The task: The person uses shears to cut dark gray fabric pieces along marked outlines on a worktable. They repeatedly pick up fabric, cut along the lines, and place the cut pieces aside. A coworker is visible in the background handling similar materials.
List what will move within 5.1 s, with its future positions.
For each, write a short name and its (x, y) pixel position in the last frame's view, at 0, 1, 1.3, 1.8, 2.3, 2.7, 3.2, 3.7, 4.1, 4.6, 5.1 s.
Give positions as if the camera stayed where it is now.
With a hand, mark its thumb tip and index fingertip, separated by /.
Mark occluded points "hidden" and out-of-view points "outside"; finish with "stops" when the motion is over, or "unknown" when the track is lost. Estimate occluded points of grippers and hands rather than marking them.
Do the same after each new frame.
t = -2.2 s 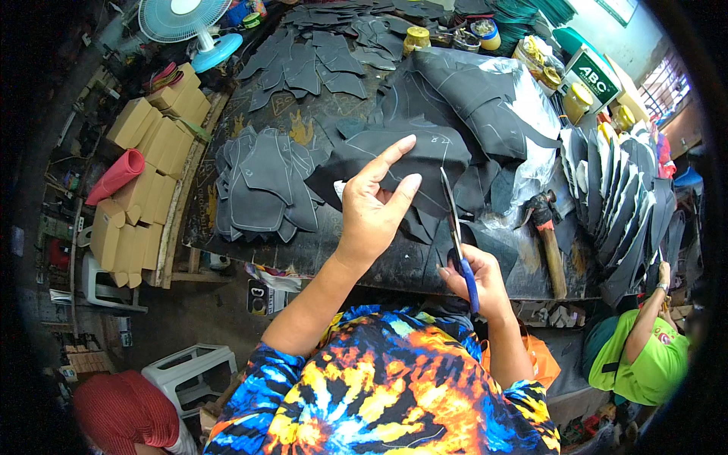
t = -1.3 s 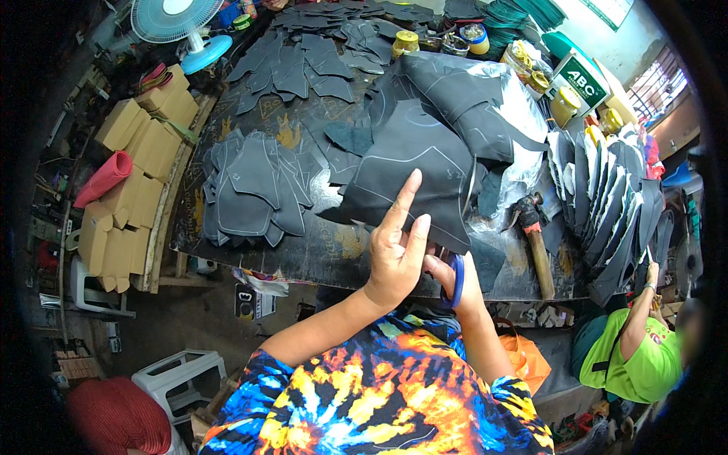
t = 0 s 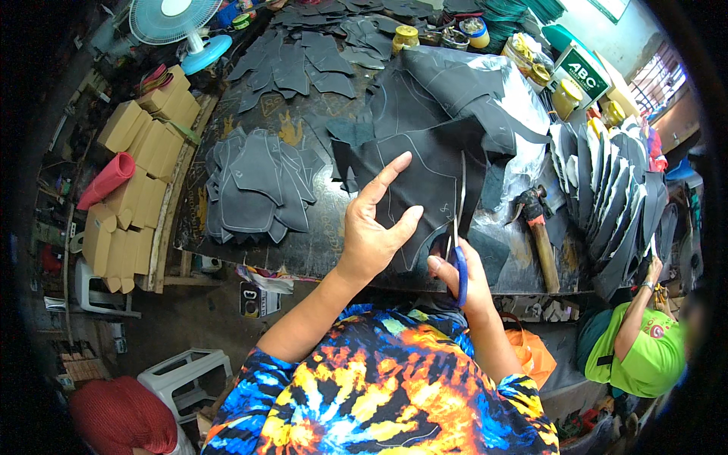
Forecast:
blue-handled shears: (456, 235) (444, 254) (446, 251) (446, 278) (457, 241) (455, 264) (452, 261) (452, 227) (443, 254) stops
small gray marked fabric piece: (421, 188) (409, 206) (414, 219) (424, 222) (420, 237) (389, 247) (387, 252) (425, 180) (396, 164) (394, 172) (392, 174)
left hand: (418, 209)/(407, 159) (396, 208)/(407, 165) (405, 219)/(416, 174) (419, 221)/(416, 176) (416, 236)/(428, 194) (387, 248)/(414, 216) (389, 259)/(422, 228) (375, 214)/(371, 167) (404, 190)/(392, 148) (406, 209)/(400, 159) (402, 210)/(398, 168)
right hand: (426, 260)/(434, 259) (431, 294)/(446, 291) (427, 289)/(436, 282) (417, 283)/(415, 263) (432, 271)/(429, 255) (449, 296)/(461, 296) (444, 292)/(459, 289) (422, 245)/(433, 255) (430, 292)/(436, 283) (431, 291)/(439, 279) (427, 286)/(443, 289)

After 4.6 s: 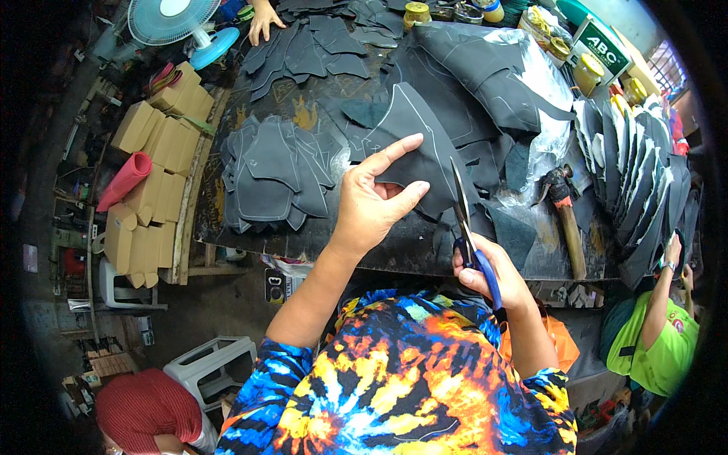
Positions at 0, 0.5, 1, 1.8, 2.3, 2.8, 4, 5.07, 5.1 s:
blue-handled shears: (466, 233) (463, 235) (464, 237) (461, 234) (462, 236) (481, 220) (505, 201) (451, 192) (451, 192)
small gray marked fabric piece: (412, 154) (410, 155) (427, 191) (424, 200) (427, 208) (292, 172) (269, 157) stops
gray fabric piece with blue and white lines: (444, 97) (444, 97) (444, 97) (444, 97) (444, 97) (444, 97) (389, 86) (393, 124) (394, 123)
left hand: (426, 191)/(418, 139) (422, 194)/(416, 148) (426, 198)/(420, 155) (428, 196)/(422, 159) (434, 208)/(432, 169) (298, 156)/(290, 130) (369, 106)/(363, 98) (425, 167)/(425, 162) (425, 168)/(425, 162)
right hand: (453, 278)/(462, 265) (449, 273)/(467, 275) (446, 278)/(454, 269) (444, 272)/(450, 261) (442, 268)/(451, 268) (456, 258)/(471, 258) (475, 227)/(481, 227) (423, 229)/(433, 216) (423, 228)/(434, 218)

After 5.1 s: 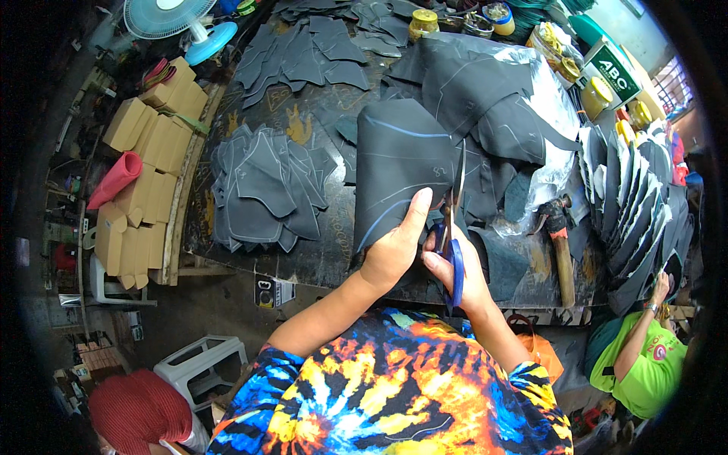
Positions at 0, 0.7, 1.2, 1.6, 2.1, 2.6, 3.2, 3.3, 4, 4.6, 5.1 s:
blue-handled shears: (450, 222) (466, 247) (460, 251) (459, 257) (455, 251) (462, 250) (470, 239) (470, 240) (474, 235) (477, 236) (481, 232)
gray fabric piece with blue and white lines: (403, 171) (412, 163) (414, 181) (412, 182) (409, 193) (399, 194) (408, 202) (411, 202) (416, 207) (415, 220) (414, 226)
left hand: (427, 200)/(427, 193) (422, 198)/(421, 171) (418, 220)/(424, 178) (410, 201)/(408, 169) (421, 223)/(413, 189) (420, 230)/(413, 208) (429, 250)/(424, 219) (432, 252)/(426, 220) (421, 268)/(423, 228) (405, 257)/(409, 230) (405, 264)/(410, 231)
right hand: (420, 258)/(432, 246) (448, 288)/(454, 278) (445, 297)/(454, 279) (444, 293)/(459, 292) (435, 290)/(445, 287) (435, 289)/(431, 260) (442, 278)/(438, 248) (445, 274)/(441, 239) (447, 267)/(454, 262) (450, 269)/(461, 266) (454, 266)/(462, 263)

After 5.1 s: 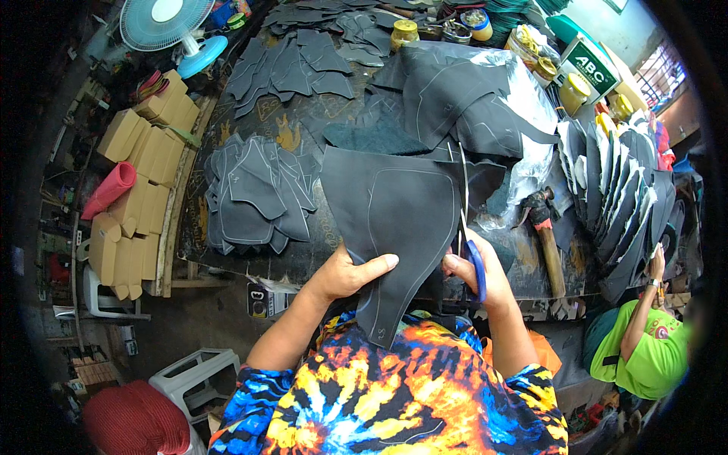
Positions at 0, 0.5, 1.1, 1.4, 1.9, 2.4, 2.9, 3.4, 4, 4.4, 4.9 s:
blue-handled shears: (464, 225) (464, 239) (439, 240) (439, 233) (442, 235) (452, 224) (459, 224) (463, 245) (455, 246) (454, 247) (459, 257)
gray fabric piece with blue and white lines: (398, 222) (366, 201) (389, 164) (395, 169) (390, 172) (398, 179) (408, 190) (396, 183) (385, 183) (397, 195) (399, 203)
left hand: (391, 260)/(395, 229) (334, 232)/(348, 198) (405, 193)/(403, 174) (415, 202)/(410, 179) (415, 207)/(410, 186) (423, 218)/(419, 201) (428, 230)/(425, 213) (379, 194)/(360, 155) (393, 192)/(314, 124) (400, 210)/(381, 146) (401, 213)/(392, 157)
right hand: (439, 259)/(448, 257) (449, 274)/(464, 273) (420, 278)/(431, 276) (413, 271)/(424, 259) (418, 268)/(433, 273) (422, 257)/(429, 248) (431, 253)/(429, 228) (447, 280)/(462, 282) (437, 283)/(453, 282) (441, 287)/(457, 286) (452, 299)/(466, 295)

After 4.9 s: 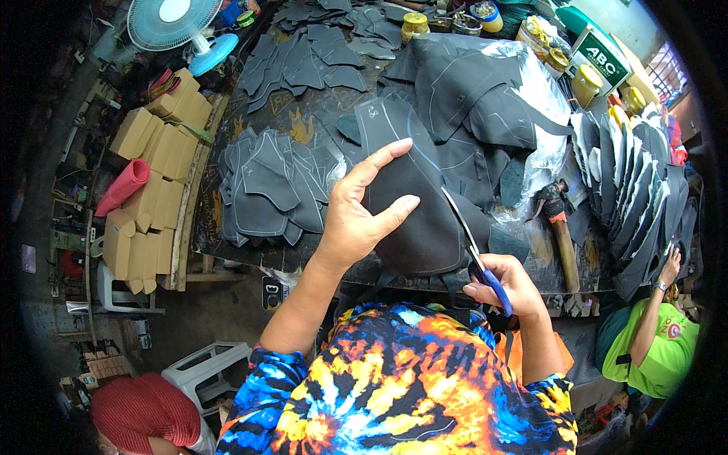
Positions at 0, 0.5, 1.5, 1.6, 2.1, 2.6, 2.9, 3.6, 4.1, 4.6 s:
blue-handled shears: (473, 249) (472, 250) (481, 241) (479, 239) (484, 220) (511, 236) (491, 239) (454, 201) (535, 232) (548, 232)
gray fabric piece with blue and white lines: (412, 193) (416, 198) (451, 238) (451, 239) (470, 255) (356, 207) (386, 231) (447, 258) (287, 192) (267, 185)
bunch of fabric offcut strips: (446, 242) (446, 242) (446, 242) (446, 242) (446, 242) (446, 242) (446, 242) (446, 242) (446, 242) (464, 242)
left hand: (414, 204)/(404, 147) (417, 209)/(414, 151) (447, 226)/(444, 170) (449, 230)/(444, 171) (466, 247)/(464, 191) (356, 192)/(337, 133) (383, 217)/(374, 157) (439, 248)/(432, 188) (270, 157)/(243, 114) (433, 276)/(434, 207)
right hand: (465, 292)/(479, 288) (460, 290)/(471, 284) (460, 283)/(452, 259) (458, 280)/(451, 252) (466, 254)/(453, 247) (479, 263)/(488, 265) (467, 274)/(475, 273) (434, 263)/(430, 245) (505, 249)/(507, 250) (526, 241)/(532, 248)

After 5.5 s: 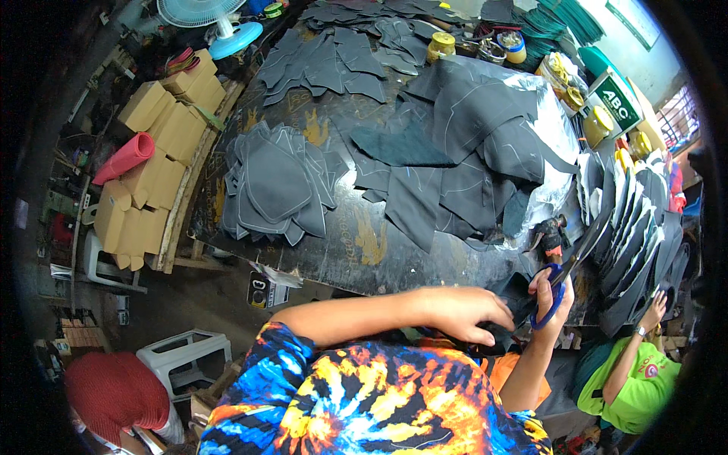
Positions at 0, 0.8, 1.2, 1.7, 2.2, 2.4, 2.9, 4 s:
blue-handled shears: (568, 267) (503, 262) (487, 265) (465, 268) (449, 260) (451, 262) (446, 243) (448, 251)
long gray marked fabric piece: (475, 114) (462, 142) (457, 165) (449, 179) (437, 195) (436, 195) (413, 206) (406, 191)
left hand: (484, 340)/(508, 322) (419, 239)/(426, 218) (416, 203)/(416, 195) (417, 222)/(421, 205) (407, 241)/(415, 221) (406, 243)/(414, 222) (387, 263)/(398, 244) (407, 210)/(394, 167)
right hand: (540, 281)/(543, 276) (476, 286)/(486, 288) (464, 290)/(472, 293) (462, 299)/(460, 296) (440, 292)/(453, 292) (440, 293)/(456, 295) (439, 277)/(456, 280) (427, 281)/(442, 282)

